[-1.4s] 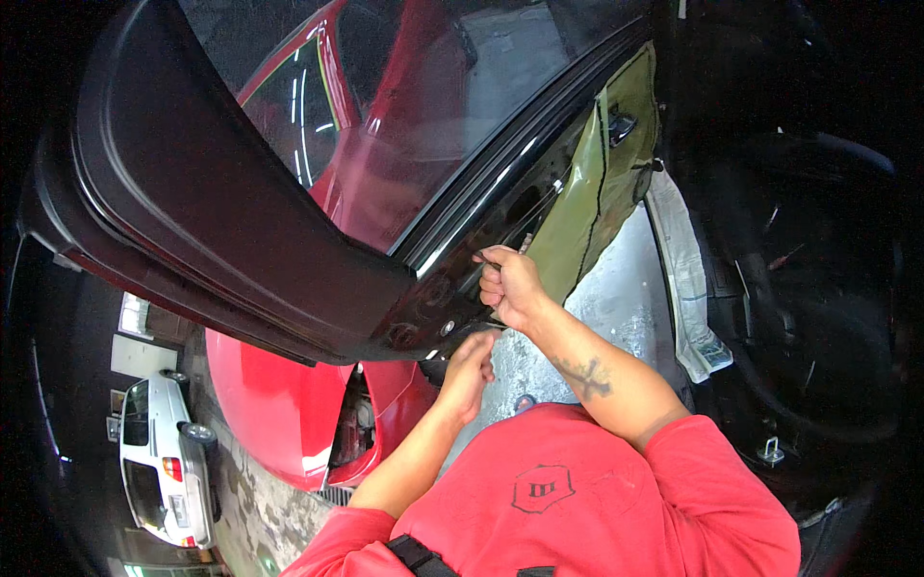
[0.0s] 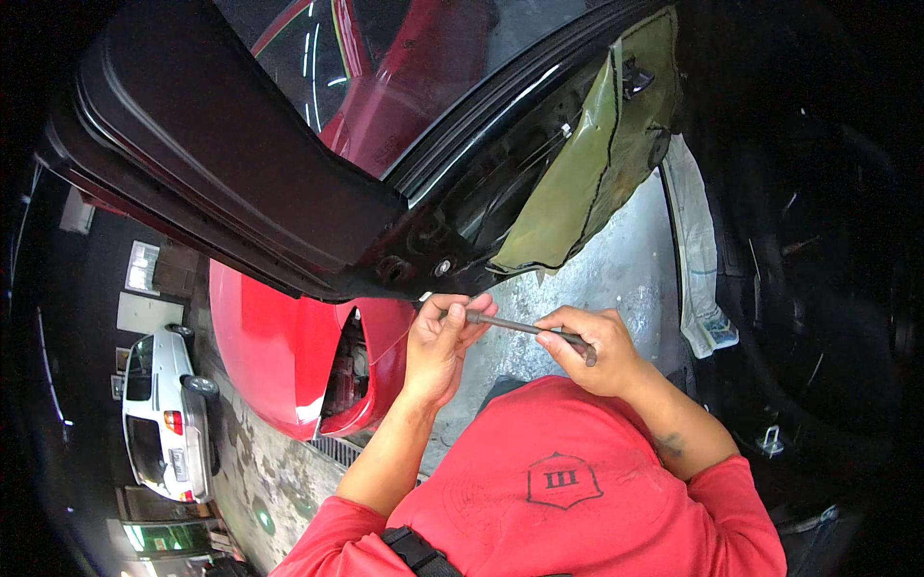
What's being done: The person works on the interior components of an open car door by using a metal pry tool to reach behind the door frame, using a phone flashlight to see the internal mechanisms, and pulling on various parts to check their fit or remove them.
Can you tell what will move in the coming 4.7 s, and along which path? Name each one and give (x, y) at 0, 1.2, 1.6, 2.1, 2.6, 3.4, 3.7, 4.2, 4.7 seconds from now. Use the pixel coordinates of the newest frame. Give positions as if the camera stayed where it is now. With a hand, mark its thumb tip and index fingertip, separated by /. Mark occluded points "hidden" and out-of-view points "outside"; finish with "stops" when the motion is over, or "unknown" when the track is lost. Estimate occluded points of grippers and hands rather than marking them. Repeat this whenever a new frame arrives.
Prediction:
metal T-handle socket wrench: (528, 330) (500, 366) (527, 337) (544, 343) (545, 326) (605, 393) (677, 385) (674, 288) (622, 227)
left hand: (454, 305)/(465, 298) (287, 267)/(310, 255) (268, 285)/(285, 272) (256, 274)/(266, 248) (255, 284)/(263, 261) (297, 285)/(312, 278) (310, 239)/(327, 239) (332, 246)/(334, 238) (566, 187)/(603, 177)
right hand: (543, 340)/(546, 333) (499, 381)/(505, 369) (533, 354)/(539, 340) (550, 354)/(551, 344) (551, 337)/(552, 326) (617, 409)/(620, 402) (685, 401)/(686, 387) (681, 308)/(680, 288) (632, 245)/(627, 241)

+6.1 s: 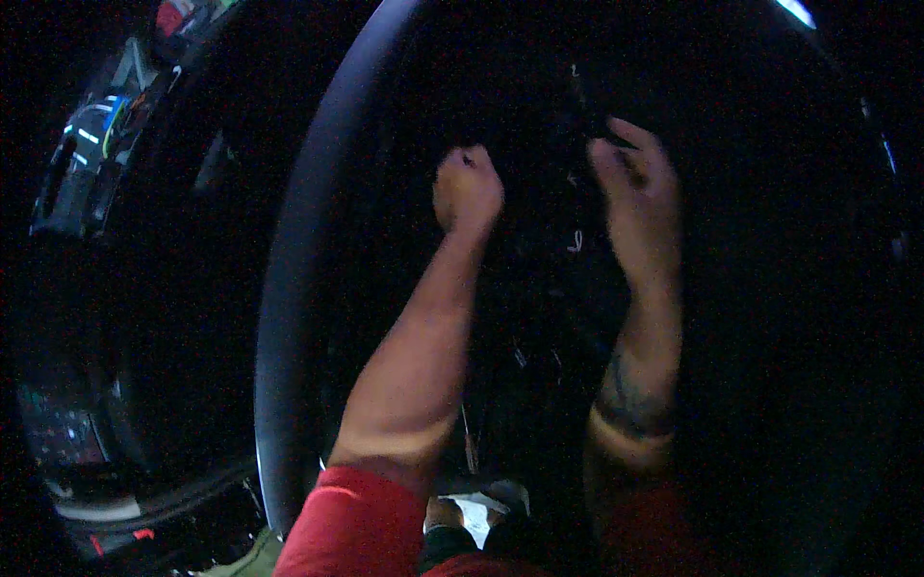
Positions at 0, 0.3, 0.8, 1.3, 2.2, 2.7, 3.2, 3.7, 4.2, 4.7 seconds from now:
black phone with flashlight and portrait on its back: hidden hidden hidden hidden (587, 400) (609, 334) (604, 205) (460, 263) (422, 463) outside
left hand: (476, 161)/(472, 169) (465, 202)/(458, 192) (437, 261)/(429, 248) (450, 319)/(444, 305) (459, 269)/(453, 259) (491, 198)/(486, 194) (451, 379)/(451, 374) outside outside outside
right hand: (587, 147)/(603, 136) (612, 136)/(621, 137) (574, 317)/(587, 302) (438, 94)/(454, 88) (542, 392)/(586, 322) (635, 284)/(613, 244) (613, 142)/(565, 155) (437, 212)/(435, 245) (382, 468)/(365, 430) outside

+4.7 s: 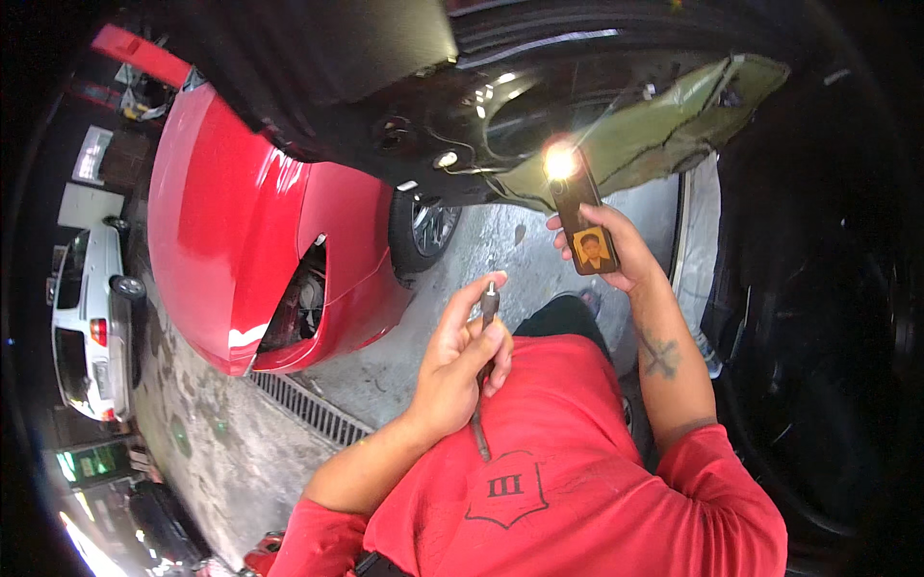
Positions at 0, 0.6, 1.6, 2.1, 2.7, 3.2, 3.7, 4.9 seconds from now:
metal T-handle socket wrench: (481, 368) (472, 377) (576, 367) (553, 370) (445, 277) (435, 272) (426, 279) (416, 224)
black phone with flashlight and portrait on its back: (582, 213) (566, 147) (578, 147) (589, 148) (582, 136) (567, 150) (545, 142) (547, 143)
left hand: (501, 325)/(496, 277) (473, 333)/(451, 270) (593, 387)/(548, 330) (573, 423)/(607, 403) (487, 320)/(492, 311) (469, 310)/(469, 308) (446, 304)/(445, 291) (431, 257)/(431, 233)
right hand: (590, 205)/(566, 206) (565, 124)/(546, 138) (590, 100)/(558, 140) (610, 121)/(567, 142) (618, 131)/(572, 118) (595, 135)/(554, 134) (564, 127)/(529, 129) (566, 130)/(530, 130)

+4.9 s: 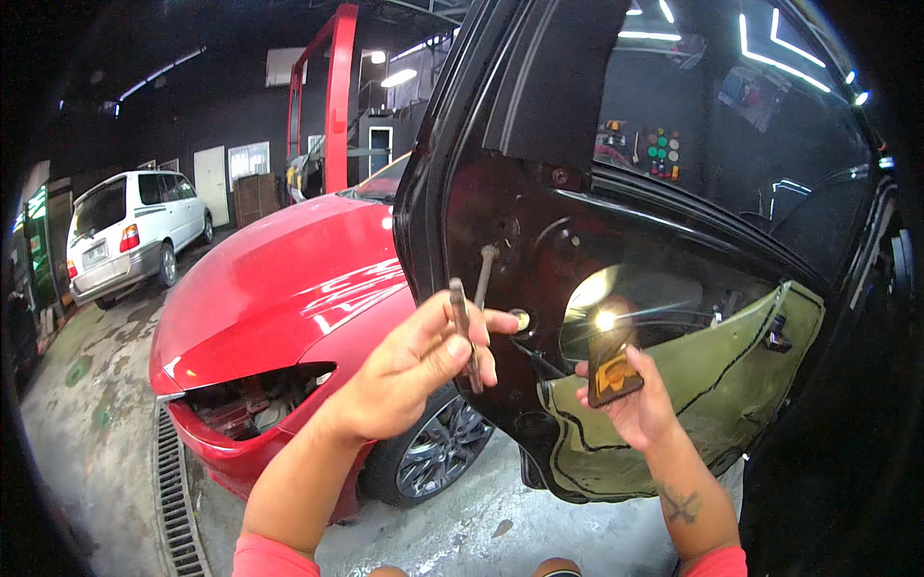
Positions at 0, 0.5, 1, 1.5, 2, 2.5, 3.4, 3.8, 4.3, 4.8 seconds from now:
metal T-handle socket wrench: (478, 300) (485, 291) (488, 284) (489, 275) (489, 270) (492, 271) (478, 289) (482, 300) (478, 304) (457, 314)
black phone with flashlight and portrait on its back: (612, 361) (615, 363) (619, 365) (619, 367) (620, 367) (622, 367) (614, 367) (615, 368) (642, 388) (677, 515)
left hand: (469, 345)/(479, 336) (488, 357)/(496, 358) (496, 333)/(507, 345) (500, 316)/(508, 330) (494, 303)/(507, 313) (503, 301)/(515, 302) (477, 326)/(475, 292) (479, 338)/(474, 283) (475, 345)/(474, 287) (461, 343)/(466, 286)
right hand: (636, 344)/(599, 346) (632, 357)/(612, 349) (642, 355)/(613, 354) (643, 359)/(611, 358) (646, 358)/(612, 359) (649, 356)/(612, 358) (635, 354)/(604, 362) (632, 355)/(606, 365) (674, 378)/(624, 386) (673, 537)/(674, 503)

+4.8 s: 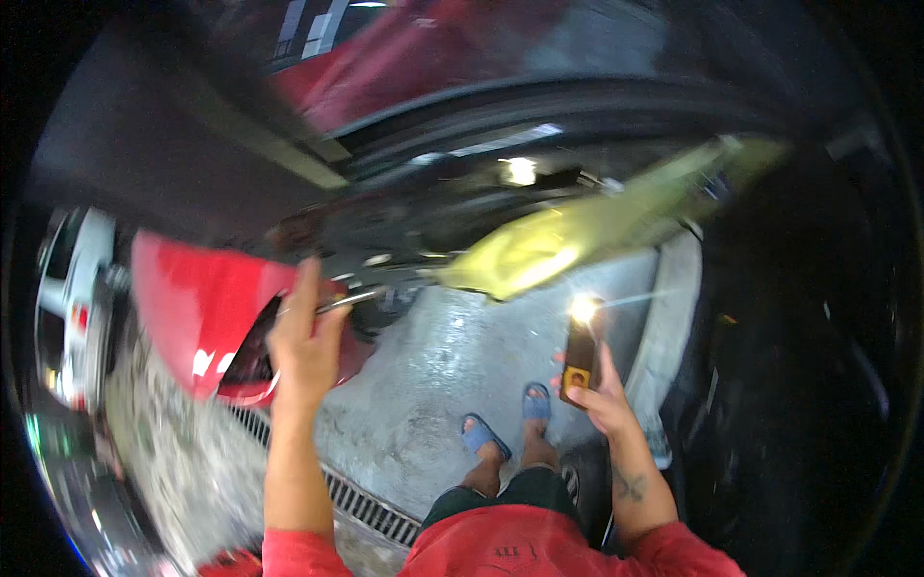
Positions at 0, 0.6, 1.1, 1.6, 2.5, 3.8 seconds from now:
metal T-handle socket wrench: (321, 293) (296, 300) (300, 293) (326, 292) (337, 298) (333, 304)
black phone with flashlight and portrait on its back: (580, 356) (748, 346) hidden hidden hidden hidden
left hand: (338, 310)/(311, 263) (310, 319)/(282, 267) (313, 321)/(282, 264) (339, 312)/(308, 254) (347, 312)/(310, 257) (344, 321)/(308, 265)
right hand: (570, 388)/(584, 334) (733, 350)/(745, 354) (743, 347)/(759, 350) (452, 227)/(431, 230) (416, 183)/(402, 171) (389, 183)/(376, 176)

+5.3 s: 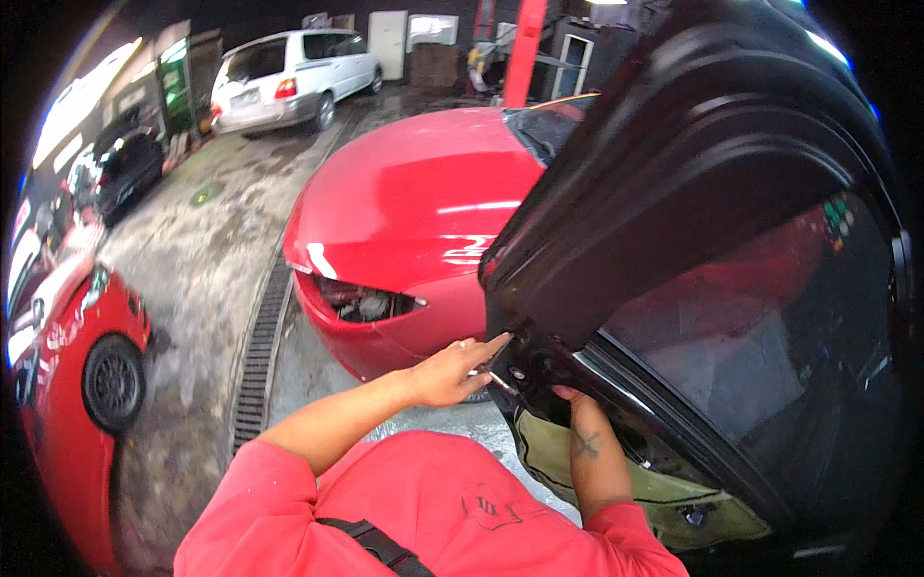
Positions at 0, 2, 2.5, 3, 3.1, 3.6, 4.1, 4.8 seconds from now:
metal T-handle socket wrench: (494, 369) (495, 366) (491, 368) (486, 372) (483, 372) (460, 376) (461, 438) (505, 464)
left hand: (487, 380)/(505, 331) (482, 394)/(488, 376) (475, 395)/(483, 390) (468, 399)/(475, 394) (465, 401)/(471, 397) (434, 401)/(442, 401) (441, 454)/(445, 454) (485, 490)/(484, 485)

